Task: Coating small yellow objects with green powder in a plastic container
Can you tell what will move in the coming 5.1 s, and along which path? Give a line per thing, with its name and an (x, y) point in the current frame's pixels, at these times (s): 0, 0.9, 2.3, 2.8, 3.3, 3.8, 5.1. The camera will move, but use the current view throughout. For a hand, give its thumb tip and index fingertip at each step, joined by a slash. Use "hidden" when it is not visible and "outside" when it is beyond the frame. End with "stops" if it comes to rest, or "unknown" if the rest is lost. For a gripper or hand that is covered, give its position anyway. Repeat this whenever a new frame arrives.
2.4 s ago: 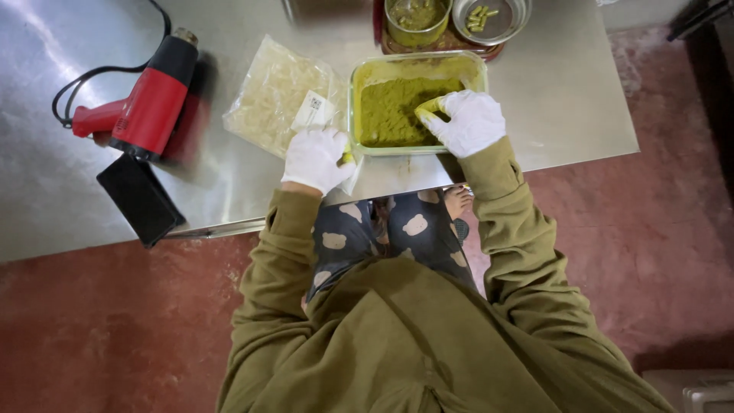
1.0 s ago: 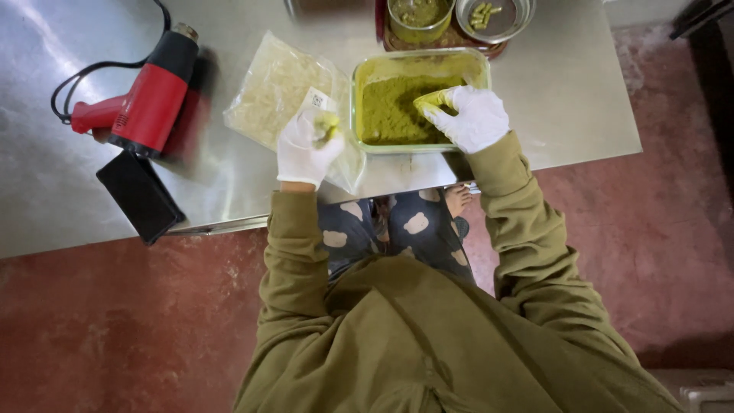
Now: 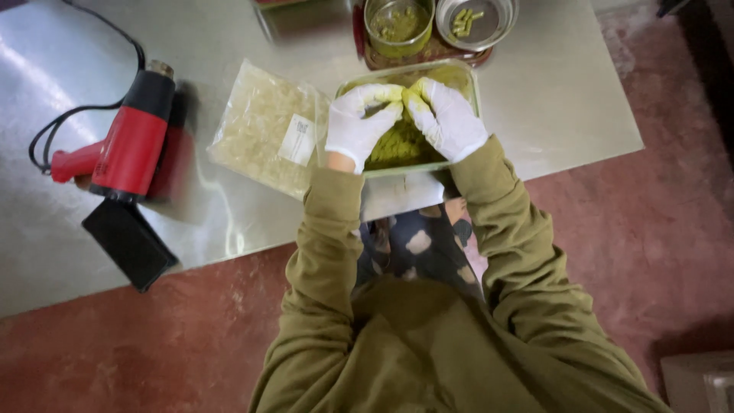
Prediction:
clear rectangular container of green powder: (407, 119) (407, 119) (403, 135) (409, 139) stops
left hand: (403, 107)/(402, 94) (401, 113)/(395, 102) (354, 102)/(350, 91) (358, 103)/(352, 91) (357, 102)/(352, 90) stops
right hand: (406, 97)/(410, 107) (404, 108)/(411, 110) (458, 98)/(459, 103) (443, 109)/(435, 121) (408, 121)/(419, 116) (430, 112)/(427, 116) (369, 139)/(388, 129)

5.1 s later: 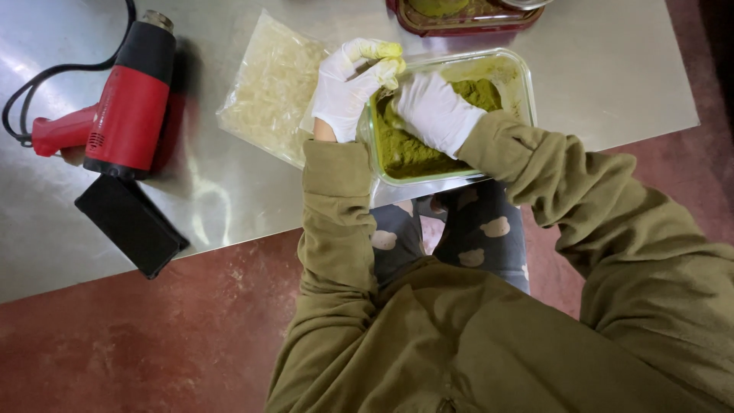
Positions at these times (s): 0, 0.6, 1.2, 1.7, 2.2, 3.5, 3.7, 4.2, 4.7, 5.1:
left hand: (396, 67)/(392, 56) (391, 67)/(388, 57) (399, 73)/(394, 59) (403, 72)/(396, 61) (404, 75)/(395, 62) (429, 87)/(423, 74) (429, 88)/(422, 76) (428, 84)/(415, 76) stops
right hand: (393, 117)/(414, 105) (410, 117)/(410, 117) (438, 134)/(443, 125) (447, 141)/(451, 139) (442, 145)/(446, 130) (446, 81)/(437, 73) (447, 84)/(442, 72) (442, 75)/(445, 68) (440, 71)/(444, 67) (444, 69)/(448, 68)

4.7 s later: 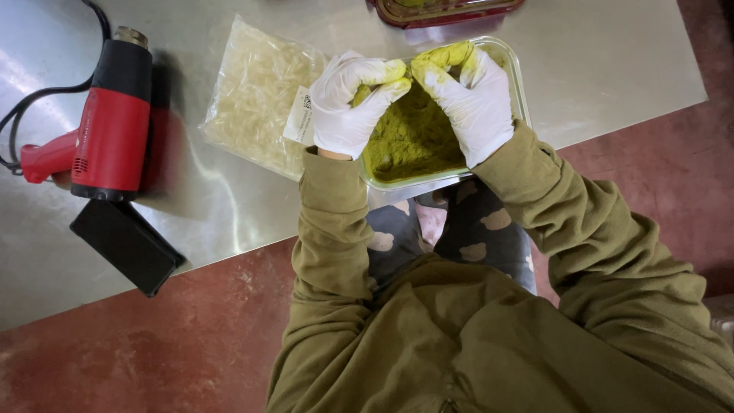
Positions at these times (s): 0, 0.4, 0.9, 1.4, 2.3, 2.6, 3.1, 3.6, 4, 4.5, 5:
small capsule: (408, 72) (409, 71) (410, 70) (405, 71) (413, 74) (410, 73) (409, 87) hidden hidden hidden hidden
left hand: (408, 83)/(393, 74) (405, 82)/(391, 75) (406, 81)/(391, 73) (404, 77)/(391, 71) (410, 84)/(398, 75) (405, 77)/(397, 64) (400, 84)/(404, 76) (393, 77)/(396, 70) stops
right hand: (418, 69)/(423, 63) (421, 66)/(426, 65) (420, 68)/(426, 65) (419, 72)/(420, 63) (426, 74)/(426, 68) (420, 80)/(425, 74) (418, 92)/(414, 97) (433, 102)/(413, 81) (441, 106)/(433, 80) (445, 72)/(446, 79) (440, 97)/(446, 86)

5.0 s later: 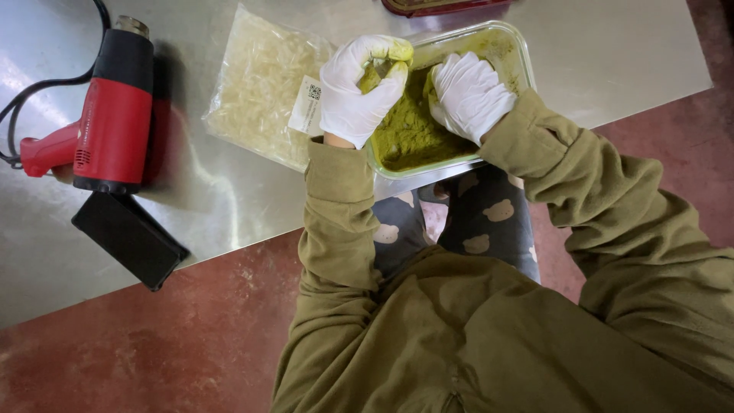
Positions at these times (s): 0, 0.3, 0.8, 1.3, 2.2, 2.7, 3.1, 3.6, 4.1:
right hand: (445, 87)/(451, 75) (422, 94)/(452, 88) (428, 96)/(429, 82) (437, 62)/(435, 47) (436, 62)/(433, 51) (432, 65)/(428, 54) (424, 60)/(426, 50) (436, 49)/(438, 39) (432, 54)/(431, 46)

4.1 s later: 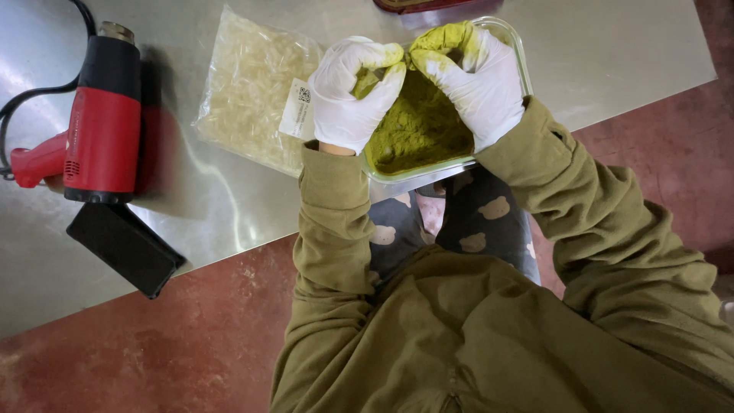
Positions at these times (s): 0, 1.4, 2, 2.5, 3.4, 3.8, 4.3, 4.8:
left hand: (397, 62)/(390, 57) (393, 63)/(390, 59) (396, 66)/(391, 63) (397, 69)/(394, 64) (403, 64)/(396, 51) (405, 65)/(404, 41) (417, 74)/(412, 36) (416, 70)/(414, 39)
right hand: (420, 57)/(420, 49) (422, 57)/(414, 52) (418, 59)/(407, 56) (418, 58)/(418, 48) (417, 62)/(417, 44) (418, 61)/(416, 45) (413, 72)/(413, 50) (413, 72)/(408, 55)

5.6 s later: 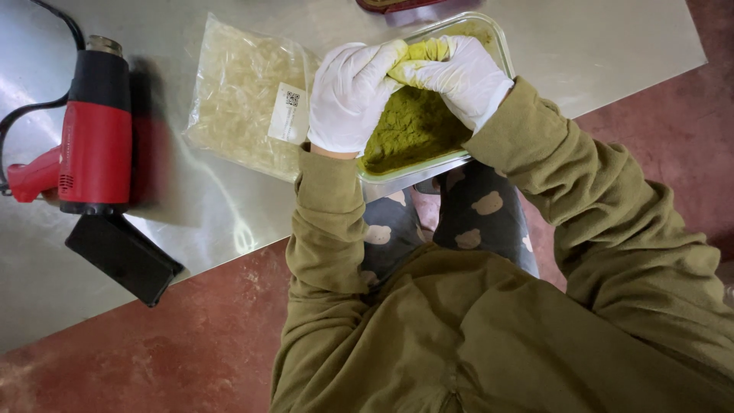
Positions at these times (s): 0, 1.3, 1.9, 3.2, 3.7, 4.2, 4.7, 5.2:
clear rectangular container of green powder: (430, 99) (430, 99) (430, 99) (430, 99) (430, 99) (430, 99) (420, 111) (426, 109)
left hand: (397, 71)/(398, 44) (385, 72)/(394, 45) (379, 80)/(392, 42) (395, 72)/(386, 59) (394, 74)/(384, 55) (333, 59)/(305, 34) (340, 163)/(329, 142) (326, 149)/(320, 111)
right hand: (396, 75)/(393, 60) (392, 90)/(384, 67) (391, 80)/(389, 57) (406, 60)/(394, 60) outside outside (517, 14)/(494, 17) (473, 42)/(470, 14)

